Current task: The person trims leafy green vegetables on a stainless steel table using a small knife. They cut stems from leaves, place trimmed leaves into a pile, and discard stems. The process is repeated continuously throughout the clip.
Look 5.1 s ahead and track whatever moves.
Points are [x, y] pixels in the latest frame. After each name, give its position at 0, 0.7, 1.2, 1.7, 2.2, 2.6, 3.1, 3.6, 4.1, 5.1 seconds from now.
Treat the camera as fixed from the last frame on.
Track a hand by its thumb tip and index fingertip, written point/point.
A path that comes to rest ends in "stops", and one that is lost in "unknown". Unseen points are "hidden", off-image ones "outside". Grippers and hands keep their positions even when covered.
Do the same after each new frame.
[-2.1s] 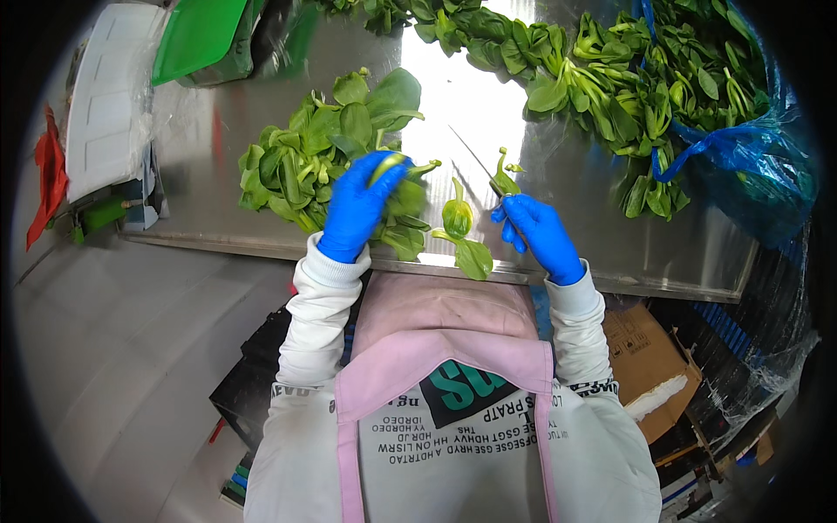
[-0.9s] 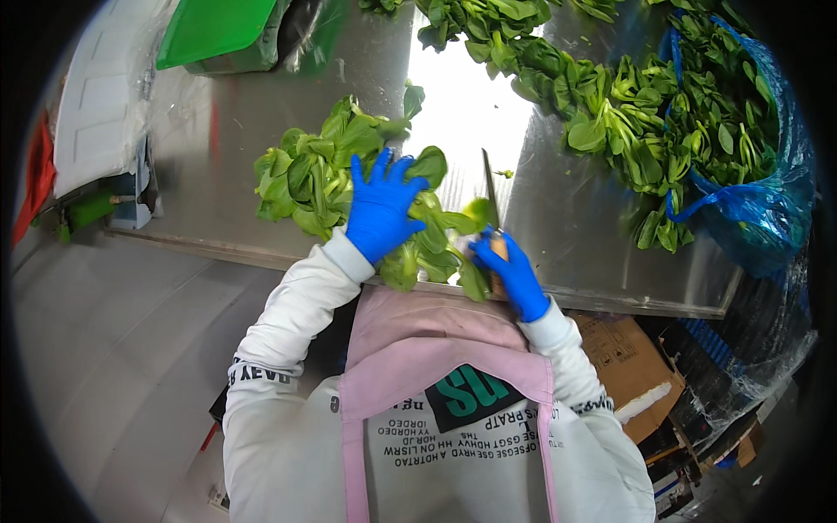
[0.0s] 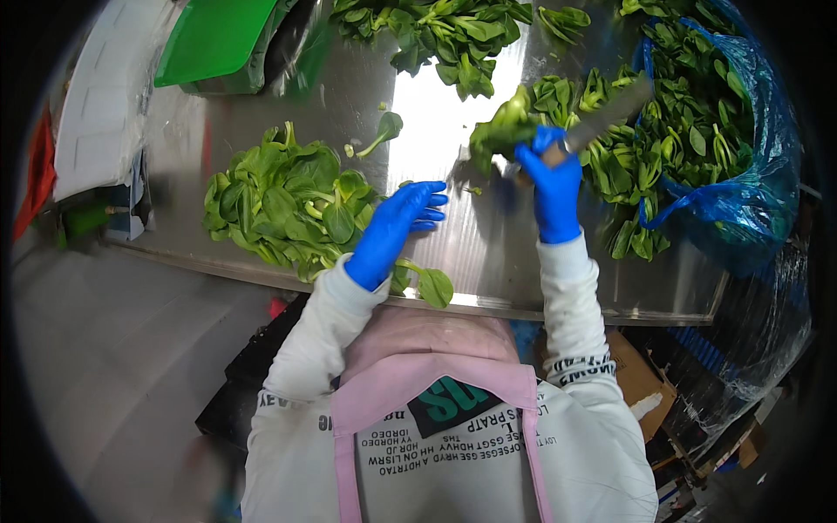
wooden-handled knife: [588, 128] [558, 228] [535, 198] [482, 223] [507, 209] [537, 214] [581, 192] [556, 117] [566, 209] [504, 201]
large bok choy head: [502, 133] [475, 239] [465, 251] [458, 253] [424, 215] [413, 34] hidden hidden hidden hidden
small bok choy sprig: [555, 144] [555, 144] [555, 144] [555, 144] [555, 144] [555, 144] [555, 144] [561, 149] [528, 239] [471, 217]
left hand: [424, 192]/[441, 189] [481, 219]/[491, 217] [500, 250]/[486, 232] [486, 246]/[473, 226] [442, 208]/[457, 187] [431, 48]/[468, 48] [415, 208]/[436, 195] [491, 208]/[497, 189] [537, 205]/[545, 199] [467, 199]/[466, 186]
right hand: [518, 151]/[536, 145] [526, 241]/[532, 224] [519, 231]/[523, 221] [499, 249]/[508, 241] [518, 229]/[501, 244] [541, 233]/[523, 243] [566, 213]/[571, 210] [558, 145]/[575, 146] [534, 233]/[540, 227] [514, 219]/[498, 236]

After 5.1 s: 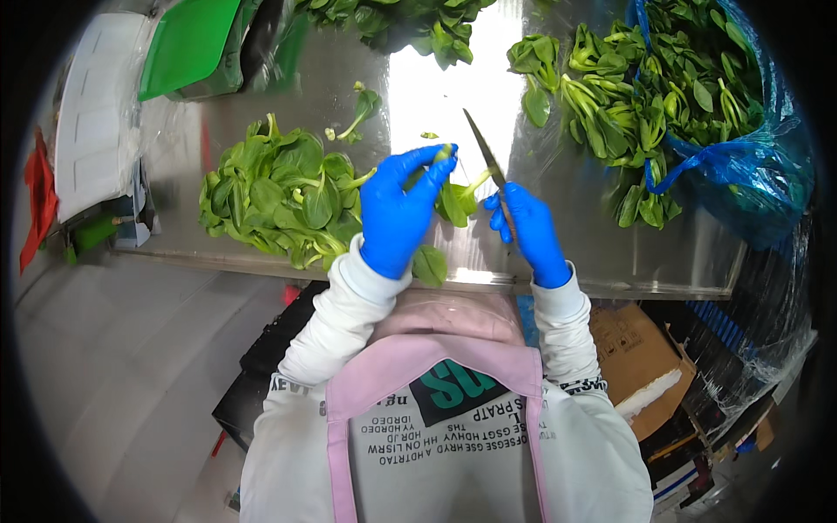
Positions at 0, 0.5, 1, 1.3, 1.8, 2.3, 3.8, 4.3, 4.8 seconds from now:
wooden-handled knife: [493, 170] [527, 204] [568, 199] [573, 207] [531, 193] [469, 206] [510, 170] [520, 169] [505, 199]
small bok choy sprig: [447, 190] [477, 224] hidden hidden hidden hidden hidden hidden hidden
small bok choy head: [534, 59] [534, 59] [534, 59] [532, 77] [483, 208] [448, 238] [469, 228] [481, 223] [419, 164]
left hand: [445, 170]/[444, 157] [478, 197]/[480, 196] [533, 19]/outside [533, 65]/[550, 57] [494, 198]/[494, 180] [460, 222]/[464, 207] [456, 201]/[460, 197] [486, 213]/[473, 194] [397, 144]/[409, 144]
right hand: [504, 188]/[490, 207] [539, 184]/[509, 213] [582, 195]/[548, 214] [585, 210]/[557, 224] [541, 222]/[549, 207] [487, 231]/[497, 214] [491, 213]/[491, 192] [495, 212]/[500, 191] [502, 229]/[502, 225]

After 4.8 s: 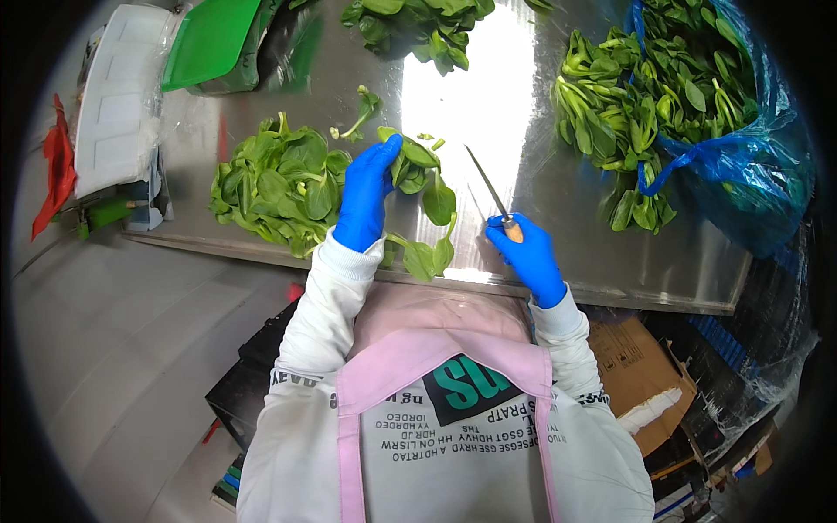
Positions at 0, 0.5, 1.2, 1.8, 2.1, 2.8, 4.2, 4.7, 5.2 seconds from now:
wooden-handled knife: [497, 200] [502, 183] [396, 39] [522, 48] [574, 116] [524, 106] [521, 190] [463, 196] [515, 203]
bok choy head: hidden hidden hidden [571, 79] [561, 131] [492, 141] [466, 219] [443, 219] [411, 193]
pile of bok choy heads: [418, 26] [418, 26] outside outside stops
left hand: [392, 142]/[405, 143] [435, 116]/[402, 89] [404, 217]/[397, 196] [387, 221]/[391, 220] [447, 198]/[455, 200] [456, 154]/[449, 137] [482, 215]/[465, 189] [461, 213]/[443, 193] [408, 159]/[413, 149]
right hand: [493, 228]/[495, 226] [493, 210]/[495, 204] [414, 41]/[421, 35] [518, 47]/[532, 49] [567, 128]/[586, 131] [502, 135]/[520, 130] [521, 221]/[515, 205] [477, 228]/[482, 214] [503, 207]/[503, 204]

